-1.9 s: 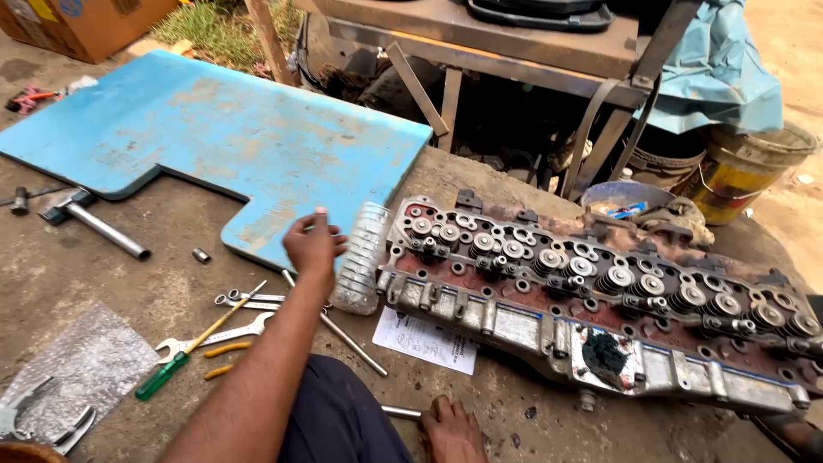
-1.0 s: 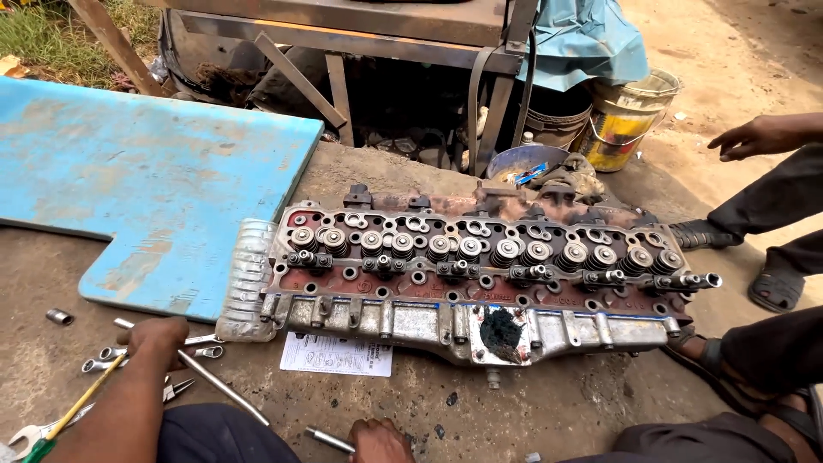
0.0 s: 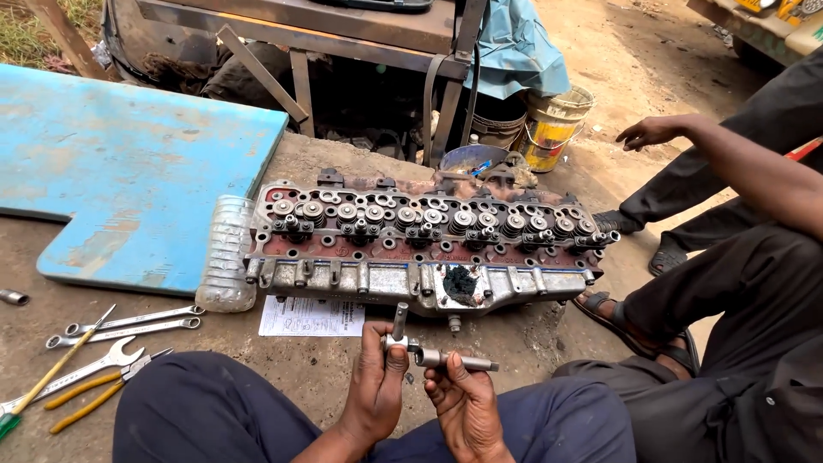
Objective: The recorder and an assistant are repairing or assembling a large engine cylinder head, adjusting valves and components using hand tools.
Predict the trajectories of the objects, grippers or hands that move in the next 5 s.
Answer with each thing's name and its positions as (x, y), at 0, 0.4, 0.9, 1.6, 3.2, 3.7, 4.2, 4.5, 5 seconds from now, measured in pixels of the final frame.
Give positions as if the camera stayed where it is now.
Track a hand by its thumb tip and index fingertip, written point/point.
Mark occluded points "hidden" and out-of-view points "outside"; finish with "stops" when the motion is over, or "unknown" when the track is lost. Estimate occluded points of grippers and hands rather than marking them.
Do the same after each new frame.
long steel rod (tommy bar): (400, 329) (394, 326) (365, 324) (345, 362) (680, 228) (673, 203) (622, 205) (620, 211) (606, 215)
tubular steel socket wrench: (444, 359) (455, 359) (433, 351) (345, 290) (612, 222) (615, 233) (596, 222) (608, 228) (613, 229)
left hand: (400, 343)/(399, 340) (390, 334)/(398, 344) (351, 331)/(394, 337) (319, 296)/(338, 291) unknown
right hand: (460, 354)/(447, 361) (448, 359)/(452, 350) (415, 341)/(424, 340) (391, 389)/(397, 377) (641, 218)/(662, 219) (639, 209)/(650, 206) (626, 197)/(633, 207) (619, 206)/(637, 208) (634, 228)/(647, 222)

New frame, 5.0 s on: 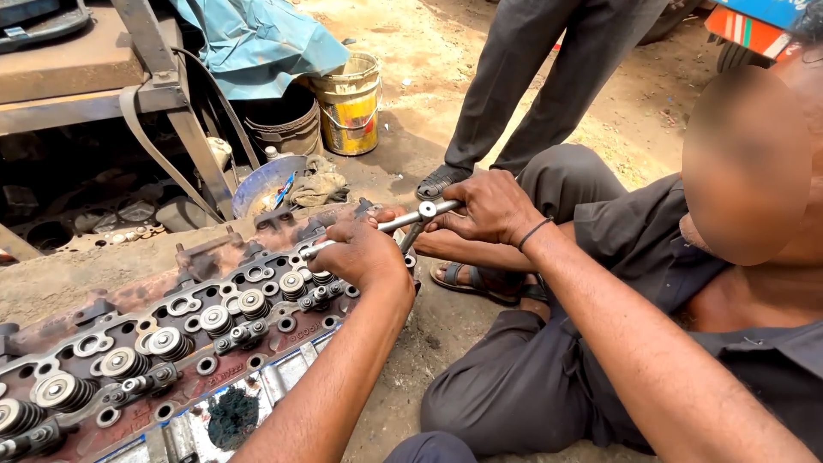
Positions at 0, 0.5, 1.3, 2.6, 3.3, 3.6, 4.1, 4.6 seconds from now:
long steel rod (tommy bar): (396, 223) (414, 189) (432, 219) (429, 213) (435, 221) (411, 202) (387, 219) (400, 248)
tubular steel socket wrench: (413, 234) (423, 227) hidden (421, 236) (425, 239) (413, 226) (379, 244) (382, 247)
left hand: (338, 224)/(330, 234) (369, 155)/(359, 160) (446, 209)/(377, 164) (423, 259)/(403, 224) (410, 262)/(404, 237) (370, 211)/(371, 208) (356, 252)/(360, 247) (403, 294)/(395, 301)
right hand: (432, 225)/(447, 208) (446, 233)/(472, 240) (448, 286)/(472, 277) (429, 208)/(445, 179) (439, 214)/(466, 194) (447, 232)/(468, 191) (379, 228)/(391, 213) (376, 232)/(374, 219)

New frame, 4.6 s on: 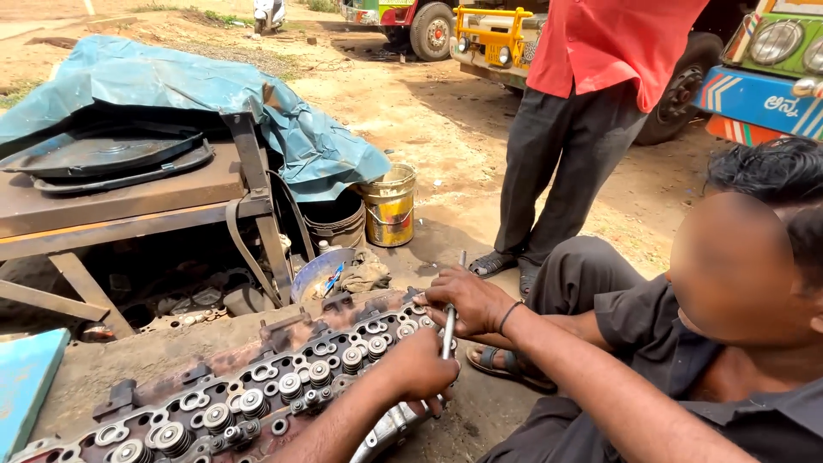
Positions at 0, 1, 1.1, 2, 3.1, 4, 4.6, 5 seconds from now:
long steel rod (tommy bar): (450, 327) (444, 315) (445, 310) (481, 318) (426, 338) (429, 333) (411, 345) (414, 332)
tubular steel socket wrench: (435, 325) (439, 331) (438, 325) (468, 323) (395, 361) (401, 368) (391, 376) (390, 364)
left hand: (454, 367)/(446, 374) (426, 363)/(422, 348) (422, 356)/(423, 339) (418, 312)/(429, 299) outside/(224, 456) outside/(242, 457) outside outside
right hand: (430, 312)/(428, 301) (453, 317)/(444, 296) (452, 321)/(448, 295) (443, 326)/(458, 294) (406, 348)/(408, 336) (400, 310)/(430, 327) (386, 313)/(413, 326) (390, 302)/(418, 322)

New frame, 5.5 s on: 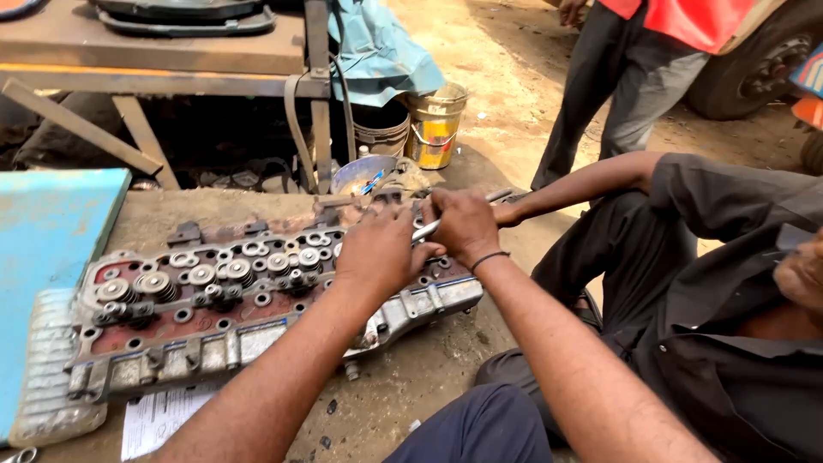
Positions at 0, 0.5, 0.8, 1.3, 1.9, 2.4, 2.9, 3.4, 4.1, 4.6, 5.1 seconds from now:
long steel rod (tommy bar): (435, 226) (428, 215) (423, 217) (438, 230) hidden hidden hidden (459, 231) (469, 213) (468, 226) (473, 213)
tubular steel socket wrench: (427, 238) (428, 232) (422, 237) hidden hidden hidden hidden (461, 238) hidden hidden hidden
left hand: (438, 250)/(407, 215) (413, 246)/(385, 231) (408, 194)/(372, 189) (476, 210)/(434, 158) (459, 224)/(443, 206) (446, 210)/(442, 210) (450, 216)/(452, 208) (445, 255)/(457, 192) (274, 305)/(243, 292) (272, 314)/(248, 309) (458, 184)/(425, 165)
right hand: (421, 203)/(439, 213) (447, 219)/(472, 210) (462, 241)/(471, 266) (454, 244)/(439, 236) (462, 210)/(449, 177) (452, 209)/(440, 184) (465, 210)/(464, 186) (447, 235)/(469, 199) (456, 196)/(476, 198) (445, 224)/(460, 211) (456, 199)/(475, 204)

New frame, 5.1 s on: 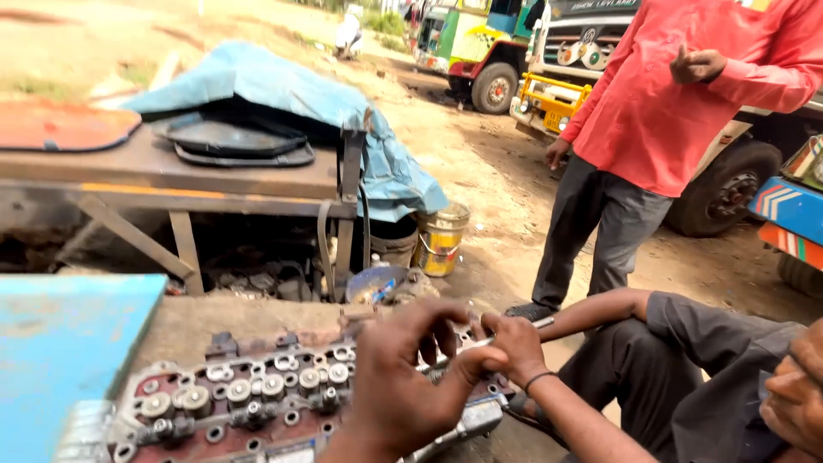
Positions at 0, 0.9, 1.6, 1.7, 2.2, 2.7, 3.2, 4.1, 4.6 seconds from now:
long steel rod (tommy bar): (486, 343) (471, 339) (491, 349) (492, 343) (468, 318) (441, 365) (431, 367) (403, 366) (413, 329)
tubular steel socket wrench: hidden (476, 349) (490, 358) (488, 354) (449, 341) hidden hidden (419, 370) (429, 359)
left hand: (503, 354)/(467, 325) (438, 324)/(424, 349) (457, 307)/(443, 320) (450, 300)/(438, 312) (206, 396)/(215, 400) (185, 383)/(221, 396) (192, 432)/(267, 428) (283, 338)/(321, 368) (347, 233)/(348, 272)
right hand: (470, 328)/(488, 334) (489, 351)/(497, 335) (485, 363)/(505, 349) (484, 358)/(507, 348) (469, 320)/(468, 316) (439, 363)/(444, 355) (407, 356)/(434, 356) (419, 376)/(431, 351) (454, 355)/(477, 376)

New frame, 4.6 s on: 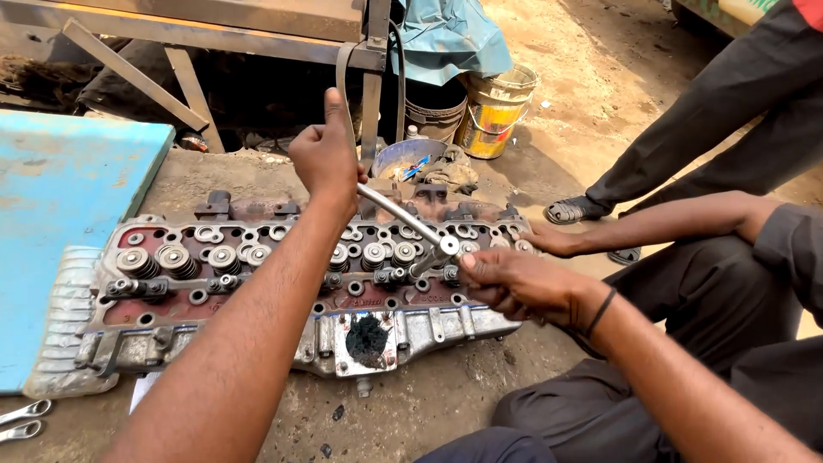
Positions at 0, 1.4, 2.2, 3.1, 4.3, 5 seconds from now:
long steel rod (tommy bar): (414, 223) (418, 255) (397, 244) (373, 257) (379, 242) (318, 265)
tubular steel socket wrench: (431, 260) (412, 271) hidden hidden (386, 265) (303, 296)
left hand: (332, 90)/(337, 145) (390, 329)/(393, 269) (347, 262)/(342, 240) (374, 298)/(346, 289) (367, 254)/(332, 230) (278, 309)/(254, 301)
right hand: (463, 258)/(488, 285) (416, 272)/(423, 238) (389, 258)/(404, 224) (387, 265)/(372, 238) (365, 276)/(407, 246) (318, 284)/(326, 261)

